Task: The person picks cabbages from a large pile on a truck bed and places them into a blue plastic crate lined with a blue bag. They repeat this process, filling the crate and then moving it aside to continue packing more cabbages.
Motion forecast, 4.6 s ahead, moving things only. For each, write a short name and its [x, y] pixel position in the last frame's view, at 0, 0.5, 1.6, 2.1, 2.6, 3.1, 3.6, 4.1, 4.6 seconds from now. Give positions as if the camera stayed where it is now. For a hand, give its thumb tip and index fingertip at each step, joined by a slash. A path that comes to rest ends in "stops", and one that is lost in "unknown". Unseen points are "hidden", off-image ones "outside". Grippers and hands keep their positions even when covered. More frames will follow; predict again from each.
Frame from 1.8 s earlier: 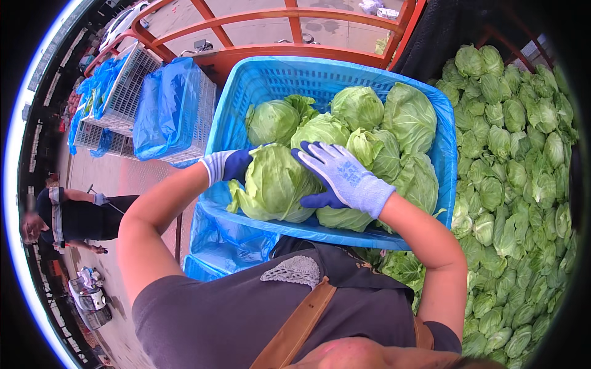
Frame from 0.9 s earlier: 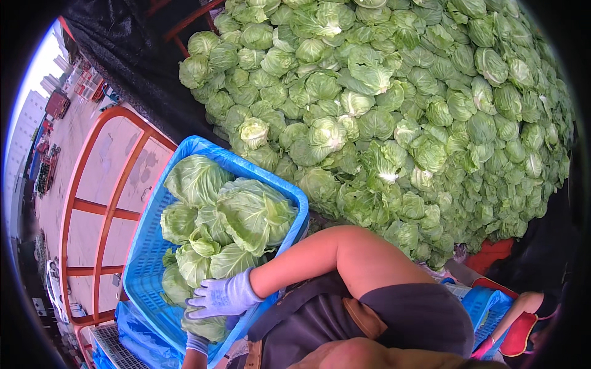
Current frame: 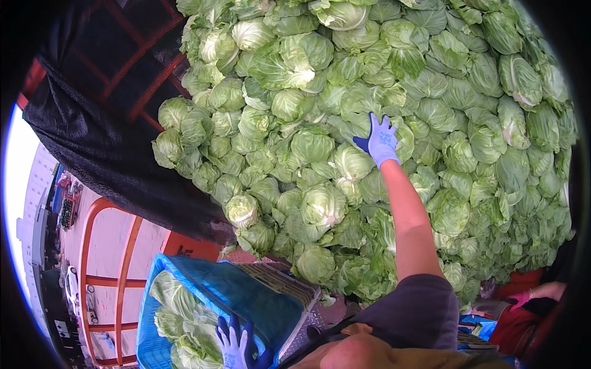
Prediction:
leafy green cabbage: [360, 115] [231, 233] [163, 337] hidden hidden hidden [144, 364] [144, 364] [156, 352]
round green cabbage: [353, 160] [353, 160] [353, 160] [353, 160] [334, 182] [314, 178] outside outside [183, 368]
left hand: [251, 339]/[243, 322] [264, 341]/[213, 304] [160, 346]/[171, 344] [153, 336]/[155, 323] [320, 175]/[308, 177] [288, 173]/[288, 166] [140, 365]/[118, 349] outside [165, 361]/[171, 359]
right hand: [360, 141]/[374, 113] [275, 216]/[269, 179] [244, 295]/[238, 274] [352, 181]/[368, 144] [335, 204]/[342, 183] [313, 203]/[348, 160] [130, 335]/[131, 328] outside/[172, 362] [173, 342]/[170, 340]

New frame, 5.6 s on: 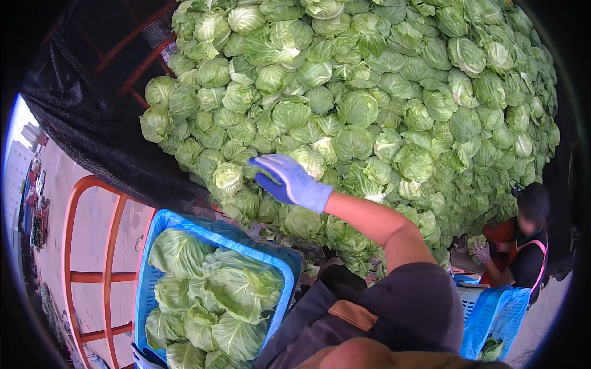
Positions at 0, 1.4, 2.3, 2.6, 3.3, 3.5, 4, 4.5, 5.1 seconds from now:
large green cabbage: [186, 357] [186, 357] [186, 357] [186, 357] [186, 357] [186, 357] [186, 357] [186, 357] [221, 353]
leafy green cabbage: [164, 327] [164, 327] [171, 317] [168, 321] stops
round green cabbage: hidden outside outside outside outside outside [189, 368] outside [192, 365]
pale green cabbage: [306, 165] [200, 225] [130, 235] [94, 295] [163, 348] [168, 351] [157, 344] stops
left hand: [137, 343]/[124, 336] [198, 279]/[150, 255] [157, 310]/[165, 311] [173, 359]/[177, 357] outside/[173, 368] outside [194, 368]/[196, 354] outside [215, 364]/[194, 353]
right hand: [258, 180]/[253, 162] [238, 232]/[191, 177] [135, 245]/[133, 246] [80, 310]/[75, 291] [161, 357]/[151, 350] [165, 359]/[155, 352] outside outside/[176, 367] outside

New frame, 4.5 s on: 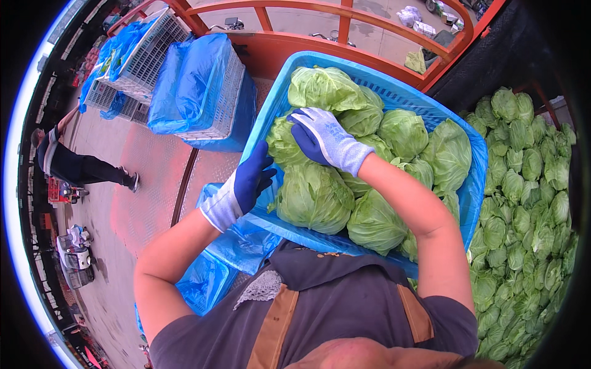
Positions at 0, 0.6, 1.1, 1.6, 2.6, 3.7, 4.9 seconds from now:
large green cabbage: [314, 196] [337, 192] [326, 202] stops
large veined cabbage: [443, 217] [443, 217] [429, 239] [433, 227] stops
small cabbage leaf clump: [400, 180] [400, 180] [403, 181] [377, 9] hidden hidden hidden
left hand: [262, 144]/[270, 150] [331, 190]/[339, 159] [395, 195]/[412, 174] [390, 24]/[359, 1] [407, 236]/[420, 209] [406, 236]/[424, 207] [253, 199]/[264, 198]
right hand: [294, 135]/[292, 118] [297, 203]/[294, 181] [422, 237]/[440, 202] [408, 241]/[410, 210] [432, 248]/[450, 222] [429, 259]/[437, 253] [443, 205]/[448, 182]

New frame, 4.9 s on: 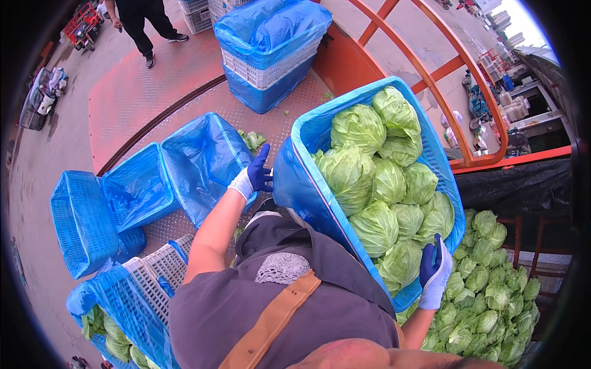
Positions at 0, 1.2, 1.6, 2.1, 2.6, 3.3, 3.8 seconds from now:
blue plastic liner bag: [369, 189] [388, 144] [357, 176] [381, 197] [381, 197] [381, 197] [377, 203]
pink string: hidden [396, 243] [396, 243] [392, 254] [377, 296] [405, 340] [393, 346]
left hand: [266, 147]/[270, 154] [392, 165]/[385, 159] [391, 81]/[384, 96] [415, 177]/[417, 179] [383, 285]/[389, 286] [387, 293]/[396, 298] [383, 294]/[391, 293]
right hand: [425, 247]/[435, 233] [418, 131]/[423, 118] [420, 286]/[422, 299] [400, 309]/[391, 289] [390, 307]/[384, 295] outside [366, 258]/[358, 250]

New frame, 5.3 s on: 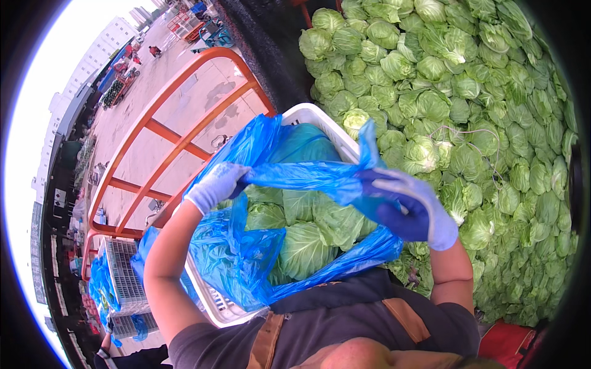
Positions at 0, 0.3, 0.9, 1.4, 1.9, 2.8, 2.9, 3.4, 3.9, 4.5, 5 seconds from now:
white plastic crate: [291, 217] [291, 217] [291, 217] [291, 217] [291, 217] [282, 225] [282, 224] [275, 214] stops
blue plastic liner bag: [286, 203] [281, 208] [267, 236] [279, 236] [272, 238] [251, 245] stops
empty blue lined crate: hidden hidden [296, 323] [296, 323] [296, 323] [296, 323] [296, 323] [296, 323] [298, 319] [288, 322] [276, 368]
left hand: [246, 180]/[253, 174] [189, 212]/[165, 192] [258, 249]/[262, 233] [293, 316]/[285, 311] [185, 271]/[182, 259] [222, 306]/[211, 306] [217, 305]/[207, 305] [291, 329]/[288, 331] [338, 335]/[341, 335] [297, 354]/[297, 354] outside
right hand: [376, 206]/[365, 182] [424, 114]/[428, 96] [385, 266]/[361, 240] [243, 269]/[247, 258] [168, 327]/[164, 308] [359, 143]/[350, 150] [361, 147]/[351, 154] [330, 228]/[329, 203] [305, 297]/[296, 287] [297, 284]/[297, 282] [280, 341]/[283, 337]

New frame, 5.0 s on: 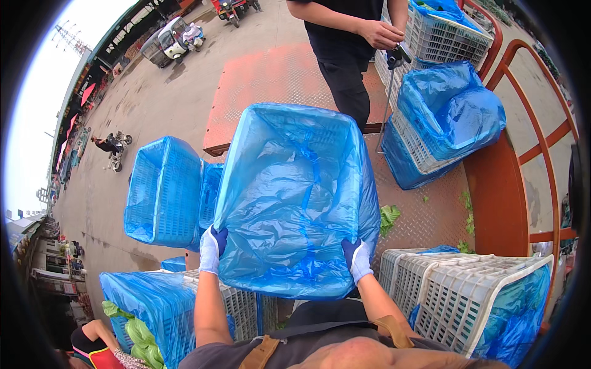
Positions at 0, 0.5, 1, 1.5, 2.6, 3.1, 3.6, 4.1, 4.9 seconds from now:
white plastic crate: [489, 309] [489, 309] [489, 309] [489, 309] [439, 140] [457, 157] [471, 109] stops
empty blue lined crate: [294, 201] [214, 202] [230, 194] [222, 189] [239, 190] stops
empty blue lined crate: [450, 111] [450, 111] [450, 111] [450, 111] [450, 111] [450, 111] [450, 111] [450, 111] [438, 131]
left hand: [225, 232]/[222, 227] [182, 255]/[186, 257] [185, 246]/[184, 248] [197, 188]/[189, 181] [404, 314]/[448, 285] [396, 252]/[421, 233] [471, 224]/[484, 209] [406, 137]/[391, 142] [408, 148]/[402, 150]
right hand: [344, 242]/[344, 243] [260, 228]/[268, 219] [355, 291]/[356, 294] outside [428, 244]/[436, 228] [452, 279]/[434, 273] [454, 271]/[441, 270] [519, 165]/[510, 172] [471, 171]/[467, 174]

